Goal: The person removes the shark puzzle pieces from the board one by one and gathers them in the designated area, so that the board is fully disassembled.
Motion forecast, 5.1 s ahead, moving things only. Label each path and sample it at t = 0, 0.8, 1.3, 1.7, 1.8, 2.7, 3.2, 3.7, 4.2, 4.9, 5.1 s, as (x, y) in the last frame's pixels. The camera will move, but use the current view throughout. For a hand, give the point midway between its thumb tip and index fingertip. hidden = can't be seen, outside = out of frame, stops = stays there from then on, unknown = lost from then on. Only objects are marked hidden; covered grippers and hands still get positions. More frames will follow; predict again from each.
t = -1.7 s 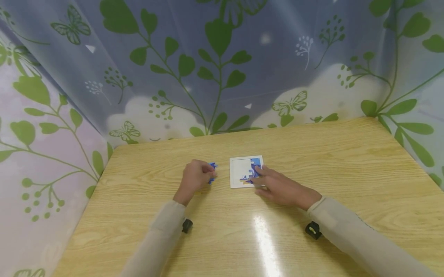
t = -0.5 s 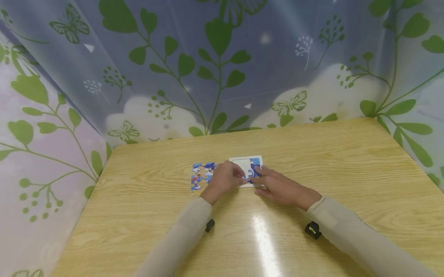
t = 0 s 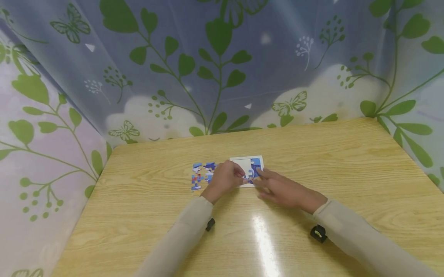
blue, white and orange puzzle piece: (247, 180) (247, 179) (247, 180) (245, 179) (244, 180) (223, 181) (214, 184) (209, 189) stops
left hand: (244, 177) (243, 176) (243, 174) (240, 173) (239, 173) (220, 174) (211, 177) (206, 181) (207, 182) (216, 176) (223, 172)

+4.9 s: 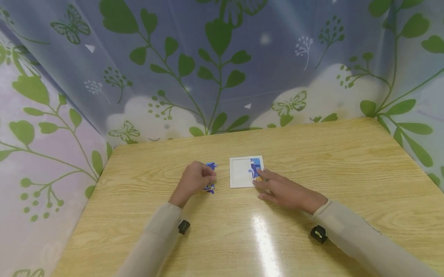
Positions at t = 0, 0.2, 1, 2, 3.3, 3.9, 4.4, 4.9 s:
light blue corner puzzle piece: (255, 162) (255, 162) (255, 162) (255, 161) (241, 161) (224, 162) (222, 165) (224, 166)
left hand: (216, 176) (223, 172) (247, 166) (251, 165) (238, 163) (222, 164) stops

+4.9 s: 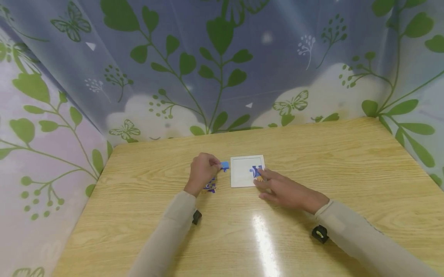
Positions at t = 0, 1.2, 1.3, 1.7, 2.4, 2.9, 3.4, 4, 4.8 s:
dark blue and white puzzle piece: (256, 170) (256, 171) (256, 171) (257, 170) (257, 170) (254, 169) (239, 168) (222, 172) (223, 177)
left hand: (221, 164) (250, 169) (250, 169) (249, 169) (250, 169) (247, 167) (232, 167) (217, 172) (218, 175)

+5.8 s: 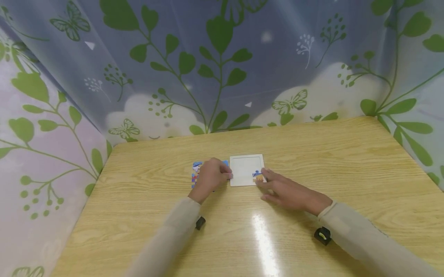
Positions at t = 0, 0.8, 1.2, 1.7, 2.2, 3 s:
orange corner puzzle piece: (259, 178) (259, 178) (259, 178) (259, 177) (245, 176) (223, 189)
left hand: (231, 173) (252, 173) (253, 173) (253, 173) (240, 171) (220, 182)

